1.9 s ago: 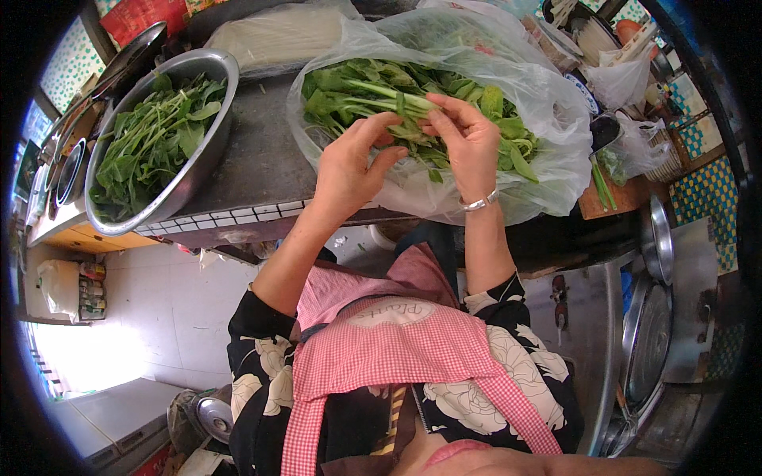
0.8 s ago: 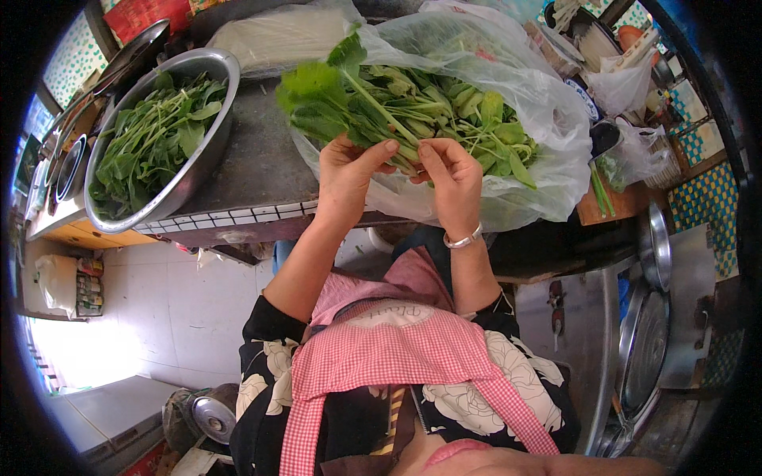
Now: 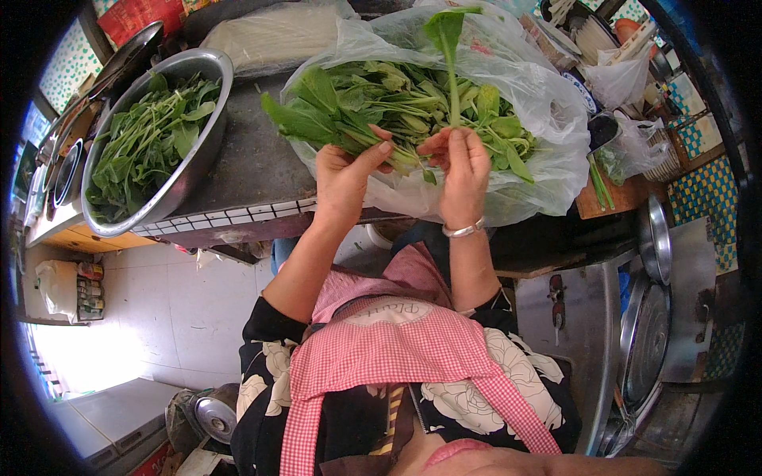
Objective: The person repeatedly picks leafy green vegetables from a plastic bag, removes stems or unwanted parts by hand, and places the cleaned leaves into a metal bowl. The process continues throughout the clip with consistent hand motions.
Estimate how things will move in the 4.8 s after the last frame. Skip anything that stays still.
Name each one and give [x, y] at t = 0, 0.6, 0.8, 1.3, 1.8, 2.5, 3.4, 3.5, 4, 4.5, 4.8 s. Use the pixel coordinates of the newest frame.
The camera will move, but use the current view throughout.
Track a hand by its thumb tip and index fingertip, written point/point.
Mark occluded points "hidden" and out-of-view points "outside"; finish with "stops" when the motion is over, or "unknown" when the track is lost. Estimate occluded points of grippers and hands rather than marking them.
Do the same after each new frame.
large bunch of leafy greens: [336, 121] [341, 131] [337, 130] [337, 116] [335, 120] [328, 125] [316, 115] [341, 111] [350, 110] [330, 109] [330, 113]
left hand: [387, 145]/[386, 131] [394, 152]/[393, 130] [396, 151]/[395, 131] [386, 137]/[394, 130] [369, 129]/[378, 120] [360, 127]/[370, 118] [358, 122]/[366, 116] [377, 130]/[385, 124] [386, 131]/[390, 120] [372, 123]/[374, 114] [368, 121]/[375, 119]
right hand: [452, 130]/[436, 131] [423, 139]/[417, 138] [458, 123]/[448, 123] [407, 150]/[403, 144] [403, 165]/[404, 149] [400, 157]/[401, 159] [471, 117]/[468, 112] [459, 121]/[457, 115] [415, 152]/[411, 146] [413, 162]/[411, 138] [405, 161]/[404, 149]

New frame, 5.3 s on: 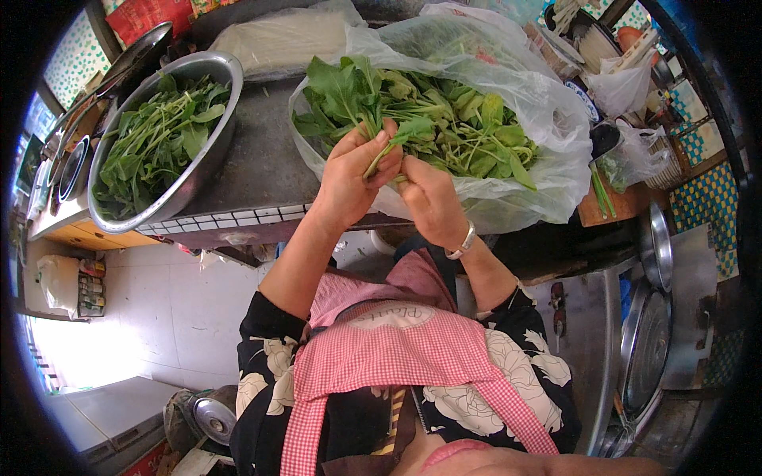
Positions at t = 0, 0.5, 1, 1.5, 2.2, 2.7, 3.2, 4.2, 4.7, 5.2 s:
large bunch of leafy greens: [357, 105] [399, 101] [414, 74] [212, 7] hidden hidden hidden hidden hidden hidden
bunch of thin-stemmed greens: hidden hidden hidden hidden hidden hidden hidden [403, 95] [346, 116] [348, 127]
left hand: [380, 130]/[390, 128] [404, 151]/[411, 150] [402, 152]/[395, 156] [174, 96]/[154, 80] [288, 259]/[298, 246] [316, 283]/[323, 278] [253, 148]/[265, 128] [389, 151]/[391, 139] [372, 133]/[379, 128] [379, 149]/[383, 142]
right hand: [404, 184]/[405, 181] [463, 133]/[471, 133] [406, 108]/[387, 106] [235, 23]/[241, 33] [402, 148]/[398, 136] [399, 145]/[396, 136] [414, 126]/[412, 115] [430, 117]/[429, 116] [404, 153]/[396, 146] [401, 162]/[399, 159]

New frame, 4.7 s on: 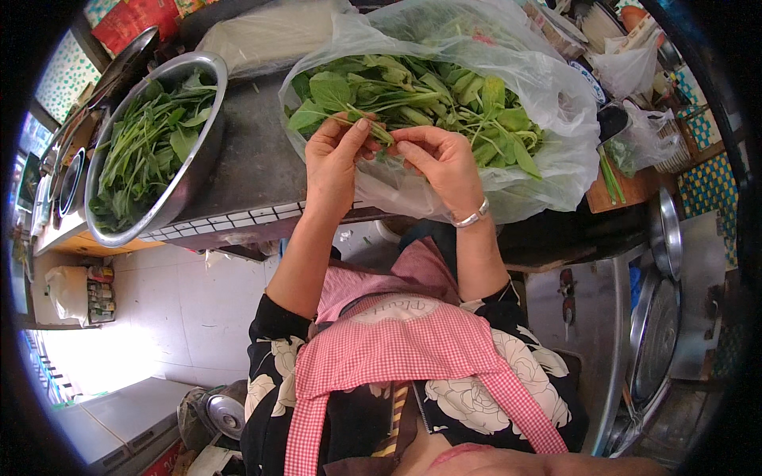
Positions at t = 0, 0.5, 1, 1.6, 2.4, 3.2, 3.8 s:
bunch of thin-stemmed greens: [337, 107] [339, 119] [294, 149] [328, 147] [334, 150] [318, 140] [319, 159]
left hand: [365, 124]/[373, 118] [372, 141]/[377, 133] [339, 151]/[341, 137] [371, 150]/[378, 137] [375, 157]/[377, 154] [380, 157]/[381, 142] [389, 160]/[392, 150]
right hand: [400, 143]/[392, 136] [397, 152]/[395, 149] [456, 127]/[462, 120] [430, 117]/[430, 101] [397, 157]/[401, 141] [401, 164]/[401, 157] [436, 131]/[433, 123]

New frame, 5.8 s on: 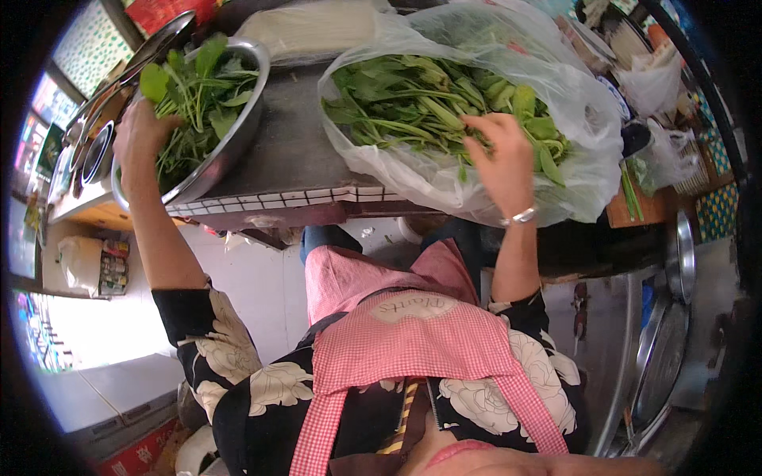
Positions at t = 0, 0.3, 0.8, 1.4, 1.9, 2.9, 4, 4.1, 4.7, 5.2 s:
slender leafy green sprig: hidden hidden [397, 102] [369, 110] [395, 109] [162, 91] hidden hidden hidden hidden
small light green sprig: hidden hidden hidden hidden hidden hidden [356, 115] [356, 115] [359, 111] [399, 95]
left hand: [178, 119]/[156, 105] [317, 128]/[322, 95] [443, 143]/[439, 140] [428, 137]/[434, 128] [422, 148]/[426, 160] [194, 108]/[192, 96] [377, 177]/[366, 165] [375, 175]/[364, 164] [381, 168]/[368, 161] [393, 158]/[389, 142]
right hand: [472, 142]/[470, 119] [422, 139]/[425, 131] [444, 126]/[442, 113] [429, 157]/[424, 148] [481, 144]/[473, 127] [489, 112]/[491, 93] [378, 130]/[387, 131] [383, 128]/[392, 130] [381, 131]/[382, 126] [424, 116]/[423, 109]

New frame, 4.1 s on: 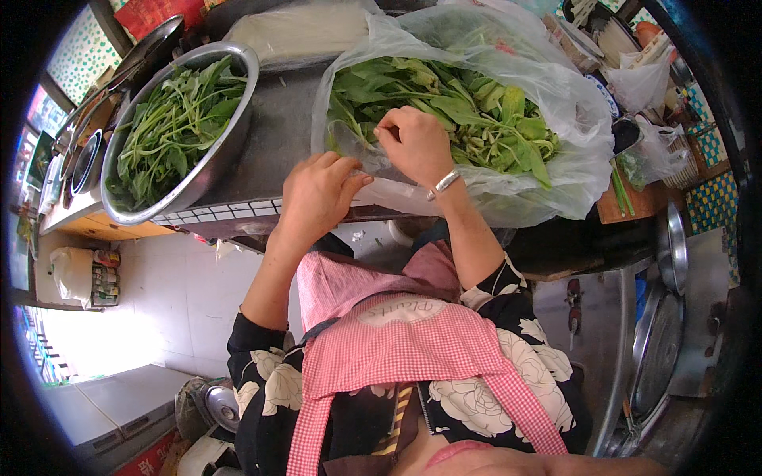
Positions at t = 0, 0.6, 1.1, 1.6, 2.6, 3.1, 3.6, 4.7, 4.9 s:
small light green sprig: [345, 121] [349, 115] [390, 98] [357, 132] [419, 165] [156, 139] hidden hidden hidden
bunch of greens with a broad round leaf: hidden hidden hidden hidden hidden hidden [404, 96] [371, 87] [384, 88]
left hand: [366, 180]/[355, 169] [372, 172]/[359, 165] [385, 162]/[380, 145] [389, 155]/[391, 143] [395, 195]/[394, 186] [149, 146]/[143, 109] [414, 171]/[414, 144] [412, 124]/[410, 114] [414, 126]/[413, 113]
right hand: [373, 132]/[382, 133] [371, 134]/[372, 129] [415, 119]/[414, 111] [406, 165]/[407, 155] [434, 152]/[420, 132] [484, 128]/[476, 104] [451, 124]/[454, 109] [448, 121]/[440, 111] [442, 132]/[434, 124]

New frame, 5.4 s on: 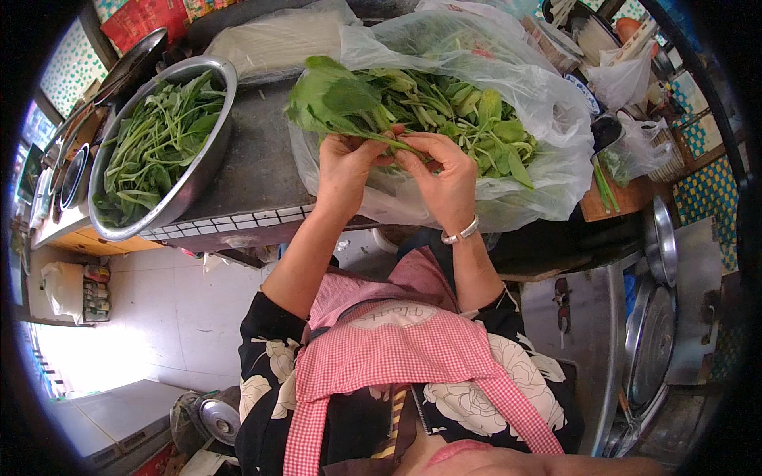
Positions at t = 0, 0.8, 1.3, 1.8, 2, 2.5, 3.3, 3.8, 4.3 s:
bunch of greens with a broad round leaf: [343, 107] [331, 120] [344, 102] [333, 105] [314, 112] [323, 111] [331, 91] [326, 69] [294, 62]
left hand: [383, 133]/[387, 123] [376, 133]/[376, 108] [373, 138]/[379, 108] [372, 133]/[377, 120] [358, 127]/[369, 121] [372, 131]/[370, 119] [353, 118]/[369, 126] [336, 91]/[352, 105] [319, 93]/[337, 104]
right hand: [402, 152]/[406, 139] [400, 157]/[408, 139] [400, 158]/[409, 150] [422, 143]/[426, 141] [457, 127]/[462, 123] [400, 158]/[403, 142] [384, 170]/[390, 160] [423, 143]/[421, 132] [348, 141]/[362, 121]

